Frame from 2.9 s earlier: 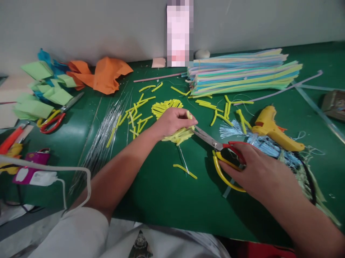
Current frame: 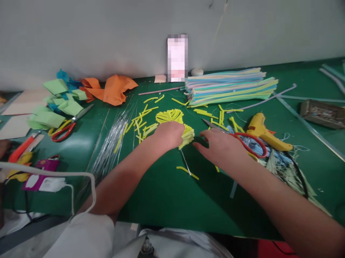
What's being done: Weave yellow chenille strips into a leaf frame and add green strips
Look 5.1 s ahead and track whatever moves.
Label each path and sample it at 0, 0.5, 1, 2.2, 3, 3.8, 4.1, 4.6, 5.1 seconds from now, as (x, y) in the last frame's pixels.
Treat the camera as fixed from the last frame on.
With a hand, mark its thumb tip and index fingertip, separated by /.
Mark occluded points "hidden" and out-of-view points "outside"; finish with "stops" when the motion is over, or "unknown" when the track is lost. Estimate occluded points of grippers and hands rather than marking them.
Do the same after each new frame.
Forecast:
yellow chenille leaf on wire stem: (174, 123) (185, 116) (194, 102) (189, 101) (189, 100) (192, 99) (192, 100) (194, 100) (198, 102)
left hand: (178, 138)/(179, 139) (188, 129)/(187, 130) (188, 117)/(185, 130) (183, 117)/(183, 133) (183, 118)/(183, 133) (186, 119)/(184, 133) (186, 119)/(185, 131) (188, 120)/(186, 130) (176, 115)/(178, 125)
right hand: (197, 142)/(203, 140) (197, 124)/(197, 133) (209, 121)/(203, 127) (209, 120)/(207, 126) (207, 121)/(208, 125) (210, 119)/(211, 122) (209, 120)/(212, 124) (213, 118)/(215, 123) (216, 118)/(219, 124)

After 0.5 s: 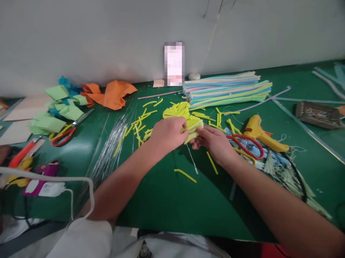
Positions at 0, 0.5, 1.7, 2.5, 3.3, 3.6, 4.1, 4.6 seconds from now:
yellow chenille leaf on wire stem: (182, 119) (190, 106) (186, 105) (186, 104) (188, 103) (188, 104) (191, 104) (195, 106)
left hand: (185, 132)/(185, 133) (185, 120)/(183, 133) (181, 121)/(181, 136) (181, 121)/(181, 136) (183, 122)/(182, 136) (183, 122)/(183, 134) (185, 124)/(184, 133) (174, 118)/(176, 129)
right hand: (195, 127)/(194, 136) (206, 124)/(201, 130) (206, 123)/(204, 129) (204, 123)/(205, 128) (207, 122)/(208, 125) (206, 123)/(209, 126) (210, 121)/(212, 126) (213, 121)/(216, 126)

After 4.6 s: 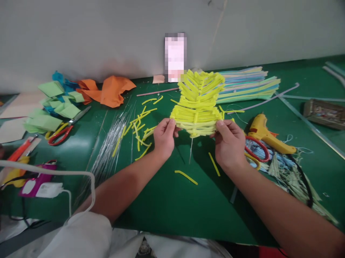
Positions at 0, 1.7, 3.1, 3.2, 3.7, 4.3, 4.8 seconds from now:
yellow chenille leaf on wire stem: (198, 105) (193, 135) (191, 106) (195, 102) (193, 99) (196, 96) (204, 113)
right hand: (217, 121)/(219, 127) (207, 127)/(210, 131) (192, 134)/(193, 140) (193, 132)/(194, 141) (192, 134)/(192, 137) (190, 136)/(193, 142) (202, 127)/(204, 136)

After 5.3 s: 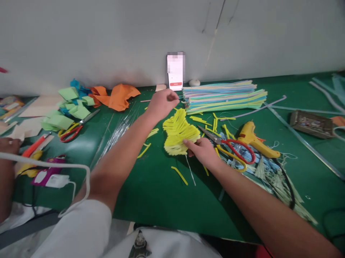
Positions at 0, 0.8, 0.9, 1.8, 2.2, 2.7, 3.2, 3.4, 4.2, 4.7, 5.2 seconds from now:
yellow chenille leaf on wire stem: (179, 133) (181, 137) (180, 137) (195, 117) (200, 116) (207, 115) (205, 114) (204, 114) (201, 115) (199, 116) (198, 116)
long pale yellow-green chenille strip: hidden hidden hidden (159, 158) (169, 141) (163, 139) (160, 133) (157, 128) (166, 121) (165, 124) (168, 119)
left hand: (180, 102)/(179, 102) (193, 107)/(194, 109) (196, 104)/(196, 107) (121, 94)/(117, 106) (141, 116)/(138, 117) (188, 152)/(187, 154) (189, 137)/(191, 138) (187, 133)/(190, 133) (187, 135)/(186, 137) (186, 136)/(184, 139) (185, 136)/(186, 135)
right hand: (182, 141)/(189, 151) (180, 141)/(186, 150) (179, 141)/(186, 150) (194, 127)/(194, 132) (198, 127)/(199, 131) (205, 125)/(205, 129) (201, 126)/(199, 125) (197, 128)/(198, 124) (195, 129)/(198, 119) (194, 130)/(196, 121) (194, 129)/(197, 118)

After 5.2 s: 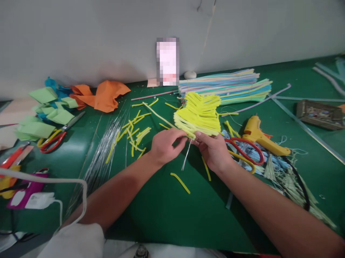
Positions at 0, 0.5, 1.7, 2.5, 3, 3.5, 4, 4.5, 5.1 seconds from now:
yellow chenille leaf on wire stem: (198, 115) (198, 113) (199, 112) (185, 104) (188, 103) (189, 102) (196, 109) (203, 108) (205, 106)
long pale yellow-green chenille strip: (163, 120) (165, 119) (161, 127) (147, 128) (143, 126) (142, 128) (158, 130) (158, 129) (156, 127)
left hand: (185, 139)/(186, 137) (192, 136)/(187, 137) (194, 140)/(189, 134) (188, 134)/(182, 127) (188, 134)/(183, 128) (188, 135)/(180, 134) (195, 138)/(190, 132) (200, 143)/(190, 130) (200, 141)/(188, 130)
right hand: (195, 132)/(197, 116) (195, 132)/(195, 119) (193, 133)/(197, 135) (185, 140)/(187, 138) (186, 139)/(188, 138) (189, 138)/(188, 139) (193, 131)/(194, 138) (193, 133)/(193, 135) (191, 133)/(191, 132)

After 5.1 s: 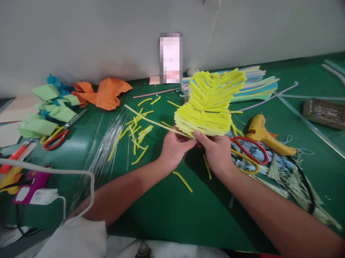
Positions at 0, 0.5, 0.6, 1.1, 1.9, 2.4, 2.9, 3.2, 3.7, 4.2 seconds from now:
yellow chenille leaf on wire stem: (209, 104) (209, 106) (210, 105) (216, 101) (212, 101) (207, 100) (203, 99) (199, 102) (191, 101) (187, 102)
long pale yellow-green chenille strip: (158, 125) (159, 124) (158, 123) (162, 123) (155, 128) (157, 126) (150, 126) (155, 128) (147, 129) (140, 130)
left hand: (203, 139)/(191, 128) (199, 138)/(190, 132) (198, 136)/(190, 132) (198, 135)/(193, 132) (197, 136)/(194, 136) (194, 133)/(193, 130) (192, 135)/(191, 131) (193, 133)/(188, 130) (182, 126)/(182, 124) (186, 128)/(182, 124)
right hand: (194, 132)/(194, 130) (196, 131)/(195, 136) (196, 131)/(195, 135) (199, 128)/(201, 136) (197, 130)/(197, 134) (190, 138)/(193, 136) (192, 135)/(198, 136) (192, 136)/(198, 137) (190, 135)/(192, 139) (193, 132)/(193, 134)

